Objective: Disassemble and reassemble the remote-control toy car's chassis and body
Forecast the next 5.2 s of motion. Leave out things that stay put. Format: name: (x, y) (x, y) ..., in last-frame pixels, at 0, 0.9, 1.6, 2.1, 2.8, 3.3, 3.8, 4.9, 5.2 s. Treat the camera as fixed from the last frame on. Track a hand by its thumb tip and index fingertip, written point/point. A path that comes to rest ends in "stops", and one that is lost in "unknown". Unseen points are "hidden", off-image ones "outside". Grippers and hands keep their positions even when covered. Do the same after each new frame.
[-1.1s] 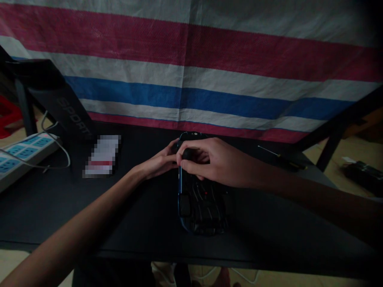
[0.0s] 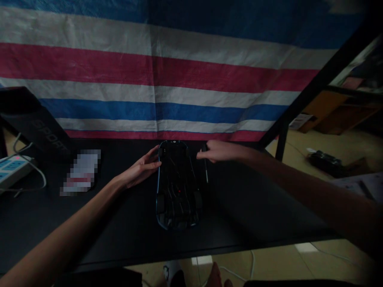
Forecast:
black-handled screwdriver: (205, 161) (205, 177) stops
left hand: (161, 165)/(162, 146) (149, 153)/(147, 146) (151, 159)/(155, 153) stops
right hand: (194, 157)/(208, 162) (202, 152)/(205, 163) (208, 150)/(209, 161) (208, 153)/(209, 164) (205, 155)/(207, 165) (204, 158)/(206, 168) stops

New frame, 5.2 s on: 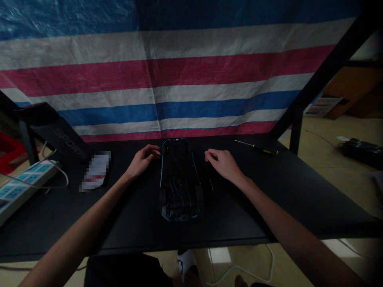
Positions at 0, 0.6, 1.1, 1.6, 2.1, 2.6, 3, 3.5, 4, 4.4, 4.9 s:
black-handled screwdriver: (209, 172) (209, 172) (209, 172) (209, 172) (215, 170) (198, 143) (198, 144) (196, 150) (197, 151) (200, 151) (201, 152)
right hand: (205, 153)/(208, 162) (206, 153)/(209, 162) (206, 154)/(209, 163) (205, 155)/(207, 163) (208, 160)/(209, 157) (194, 138)/(196, 142) (193, 140)/(197, 145) (192, 143)/(197, 146) (195, 148)/(195, 150) (199, 148)/(197, 149) (199, 147)/(197, 148)

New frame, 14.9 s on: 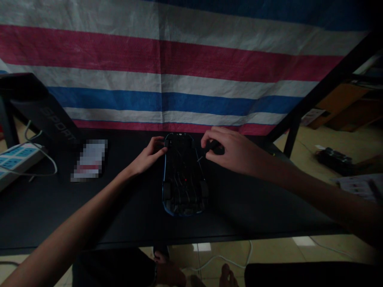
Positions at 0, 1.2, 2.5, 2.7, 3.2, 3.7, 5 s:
black-handled screwdriver: (210, 149) (207, 149) (208, 143) (208, 143) (205, 146) stops
left hand: (166, 148)/(164, 140) (166, 148)/(164, 140) (167, 149)/(165, 140) (167, 149)/(165, 140) (166, 149)/(165, 140) (167, 149)/(165, 140) (198, 169)/(196, 165)
right hand: (209, 152)/(206, 149) (209, 151)/(201, 148) (204, 142)/(204, 138) (204, 143)/(200, 140) (199, 138)/(199, 138) (199, 140)/(199, 142) (199, 147)/(199, 148)

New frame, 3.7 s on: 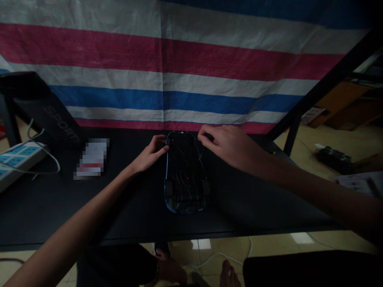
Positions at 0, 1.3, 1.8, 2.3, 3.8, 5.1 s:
black-handled screwdriver: (206, 143) (205, 142) (202, 140) (205, 146) (219, 159) (219, 169)
left hand: (168, 147)/(166, 138) (199, 167)/(197, 163) (198, 168)/(198, 160) (199, 165)/(198, 162) (196, 167)/(200, 162) (197, 167)/(198, 164)
right hand: (201, 137)/(200, 140) (201, 145)/(201, 146) (202, 144)/(197, 142) (203, 146)/(199, 146) (212, 152)/(207, 153) (209, 166)/(204, 170)

